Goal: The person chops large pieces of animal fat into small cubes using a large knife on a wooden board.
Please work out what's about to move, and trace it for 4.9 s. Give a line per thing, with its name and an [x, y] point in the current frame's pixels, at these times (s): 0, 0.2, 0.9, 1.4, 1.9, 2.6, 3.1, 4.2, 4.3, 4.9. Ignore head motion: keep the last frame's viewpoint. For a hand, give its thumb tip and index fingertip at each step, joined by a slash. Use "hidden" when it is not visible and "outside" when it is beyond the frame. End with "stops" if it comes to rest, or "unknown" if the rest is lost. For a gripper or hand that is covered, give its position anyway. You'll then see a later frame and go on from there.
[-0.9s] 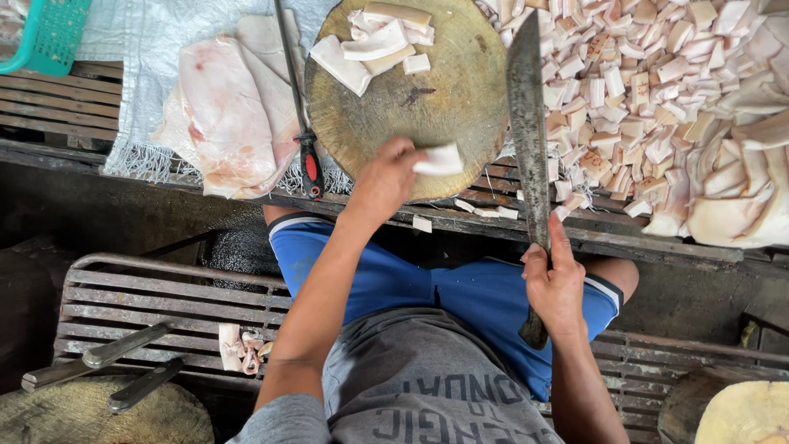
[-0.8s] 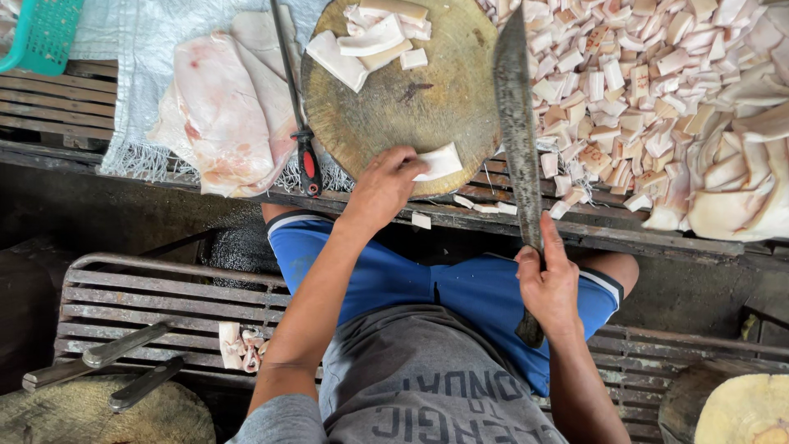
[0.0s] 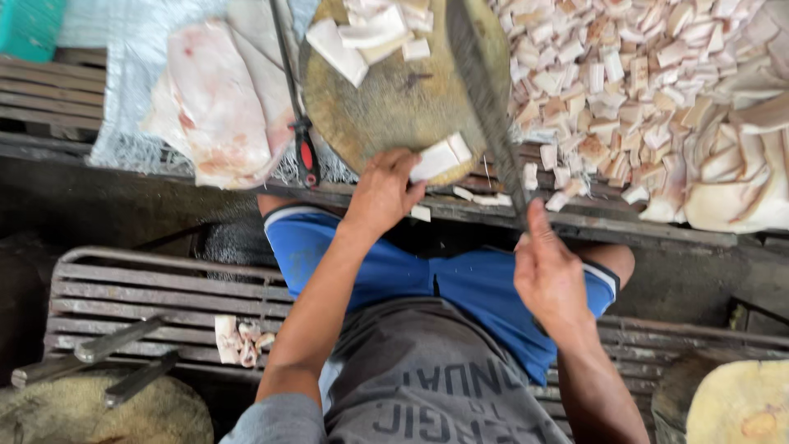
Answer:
large cleaver knife: [496, 130] [657, 134] [642, 123] [695, 199] [551, 128] [470, 142] [576, 131] [517, 138] [520, 136] [687, 130]
white strip of pork fat: [439, 158] [437, 151] [434, 152] [425, 160] [419, 161] [425, 158] hidden hidden hidden hidden
long white strip of pork fat: [335, 52] [335, 52] [335, 52] [335, 52] [335, 52] [335, 52] [335, 52] [412, 99] [440, 118] [450, 143]
left hand: [421, 181]/[416, 155] [420, 179]/[414, 154] [422, 180]/[413, 154] [421, 181]/[410, 156] [430, 183]/[407, 151] [411, 187]/[399, 173] [445, 165]/[433, 158] [404, 113]/[397, 100] [423, 127]/[424, 111] [433, 149]/[432, 136]
right hand: [529, 245]/[541, 206] [555, 248]/[594, 216] [543, 245]/[571, 224] [558, 258]/[599, 231] [551, 246]/[578, 210] [500, 256]/[508, 215] [560, 203]/[583, 164] [515, 208]/[533, 170] [518, 213]/[539, 174] [575, 241]/[610, 219]

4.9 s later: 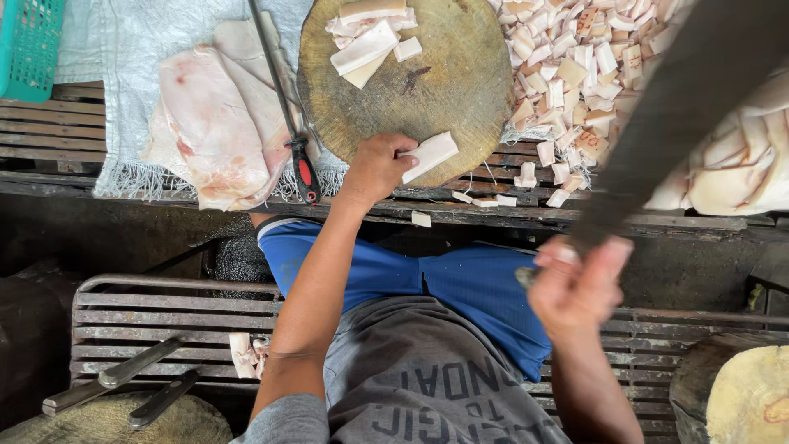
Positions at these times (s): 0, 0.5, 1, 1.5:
large cleaver knife: [653, 130] [579, 137] [493, 134] [452, 167]
left hand: [415, 161]/[413, 149] [411, 163]/[412, 155] [409, 164]/[406, 163] [407, 167]/[404, 166]
right hand: [557, 245]/[585, 223] [557, 257]/[587, 225] [527, 258]/[540, 216] [491, 257]/[492, 218]

